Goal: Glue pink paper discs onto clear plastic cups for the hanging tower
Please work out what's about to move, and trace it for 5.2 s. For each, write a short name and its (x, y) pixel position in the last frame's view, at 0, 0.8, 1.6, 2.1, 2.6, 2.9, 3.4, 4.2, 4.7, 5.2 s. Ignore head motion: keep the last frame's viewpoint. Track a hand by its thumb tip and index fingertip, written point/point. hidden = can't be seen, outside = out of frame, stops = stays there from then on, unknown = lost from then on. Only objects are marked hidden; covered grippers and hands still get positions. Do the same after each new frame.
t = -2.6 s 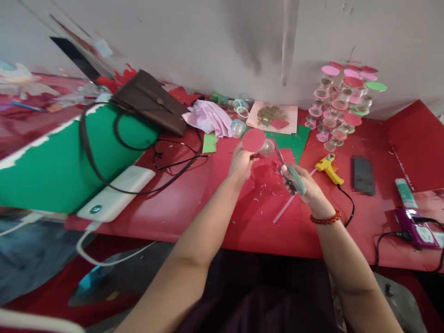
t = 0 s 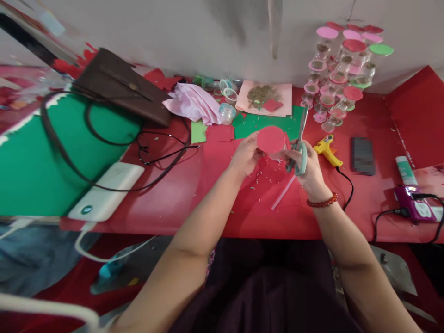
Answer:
clear plastic cup piece with pinkish-red paper disc: (273, 143) (256, 120) (258, 120) (258, 120) (256, 120) (255, 119) (252, 118) (252, 121) (255, 122) (251, 117)
scissors with grey-green handles: (300, 148) (286, 153) (279, 155) (280, 155) (280, 155) (280, 156) (279, 157) (282, 155) (277, 157) (282, 155)
left hand: (269, 138)/(264, 138) (266, 136)/(256, 127) (268, 138)/(255, 129) (269, 138)/(255, 128) (265, 137)/(256, 124) (265, 136)/(256, 124) (264, 135)/(256, 122) (264, 134)/(253, 126) (262, 135)/(255, 129) (257, 135)/(250, 126)
right hand: (283, 145)/(292, 144) (276, 145)/(278, 154) (274, 147)/(274, 159) (273, 147)/(274, 158) (272, 149)/(274, 159) (271, 149)/(276, 160) (269, 151)/(275, 160) (275, 147)/(273, 156) (274, 149)/(270, 161) (281, 145)/(271, 157)

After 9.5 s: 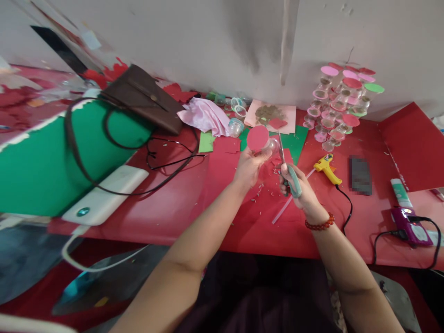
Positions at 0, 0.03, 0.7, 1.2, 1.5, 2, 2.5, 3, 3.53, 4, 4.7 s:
left hand: (274, 150)/(267, 145) (274, 150)/(267, 145) (269, 149)/(262, 142) (269, 149)/(262, 142) (268, 148)/(262, 140) (268, 147)/(261, 142) (267, 145)/(259, 139) (271, 148)/(266, 140) (274, 152)/(269, 142) (271, 152)/(268, 142) (269, 153)/(268, 143)
right hand: (282, 163)/(280, 171) (282, 163)/(280, 171) (279, 164)/(279, 174) (275, 166)/(279, 175) (271, 169)/(278, 175) (276, 166)/(277, 172) (281, 163)/(277, 172) (284, 161)/(277, 172) (286, 160)/(280, 170) (285, 162)/(288, 175) (278, 167)/(288, 177)

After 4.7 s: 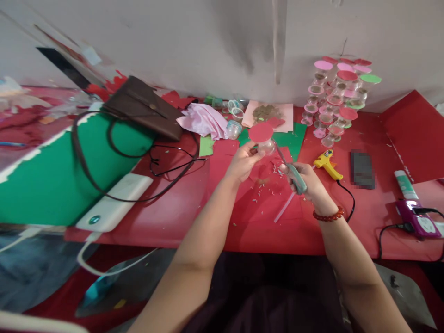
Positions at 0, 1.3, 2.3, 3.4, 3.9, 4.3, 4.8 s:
clear plastic cup piece with pinkish-red paper disc: (263, 138) (273, 155) (271, 147) (269, 149) (269, 149) (256, 138) (275, 159)
scissors with grey-green handles: (290, 171) (285, 172) (285, 172) (285, 172) (285, 167) (291, 170) (294, 156)
left hand: (267, 152)/(265, 142) (274, 162)/(274, 138) (277, 156)/(272, 147) (271, 157)/(269, 148) (270, 157)/(269, 148) (261, 148)/(258, 141) (278, 168)/(278, 154)
right hand: (276, 166)/(287, 175) (281, 161)/(282, 168) (276, 166)/(279, 173) (288, 166)/(287, 159) (282, 175)/(288, 167) (289, 168)/(291, 162) (279, 166)/(282, 151)

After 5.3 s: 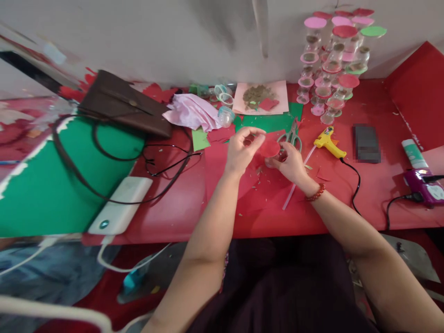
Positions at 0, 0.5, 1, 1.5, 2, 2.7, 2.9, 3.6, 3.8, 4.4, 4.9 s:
yellow hot glue gun with glue stick: (328, 142) (328, 142) (328, 142) (328, 142) (328, 142) (328, 142) (328, 142) (328, 140) (336, 137) (311, 157) (306, 152)
left hand: (266, 142)/(266, 138) (274, 150)/(271, 153) (270, 154)/(269, 155) (274, 153)/(272, 153) (276, 152)/(275, 152) stops
right hand: (268, 160)/(271, 149) (269, 160)/(272, 155) (268, 160)/(272, 155) (280, 161)/(277, 146) (281, 173)/(277, 156) (284, 173)/(273, 159) (285, 172)/(275, 161) (331, 152)/(334, 141) (337, 149)/(340, 139) (307, 160)/(308, 169) (300, 156)/(307, 168)

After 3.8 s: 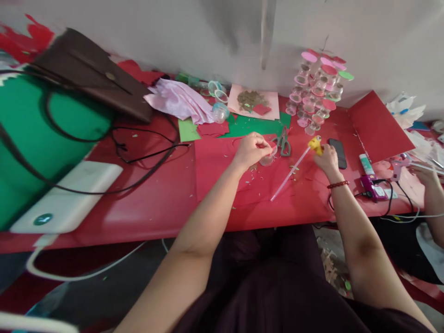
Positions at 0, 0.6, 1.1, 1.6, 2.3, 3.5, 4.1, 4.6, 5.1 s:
yellow hot glue gun with glue stick: (316, 146) (305, 156) (302, 152) (302, 152) (302, 152) (299, 158) (297, 159) (306, 156) (311, 154)
right hand: (316, 156)/(318, 148) (302, 158)/(297, 168) (296, 154)/(297, 167) (295, 154)/(297, 167) (295, 156)/(299, 168) (291, 164)/(297, 172) (287, 165)/(296, 174) unknown

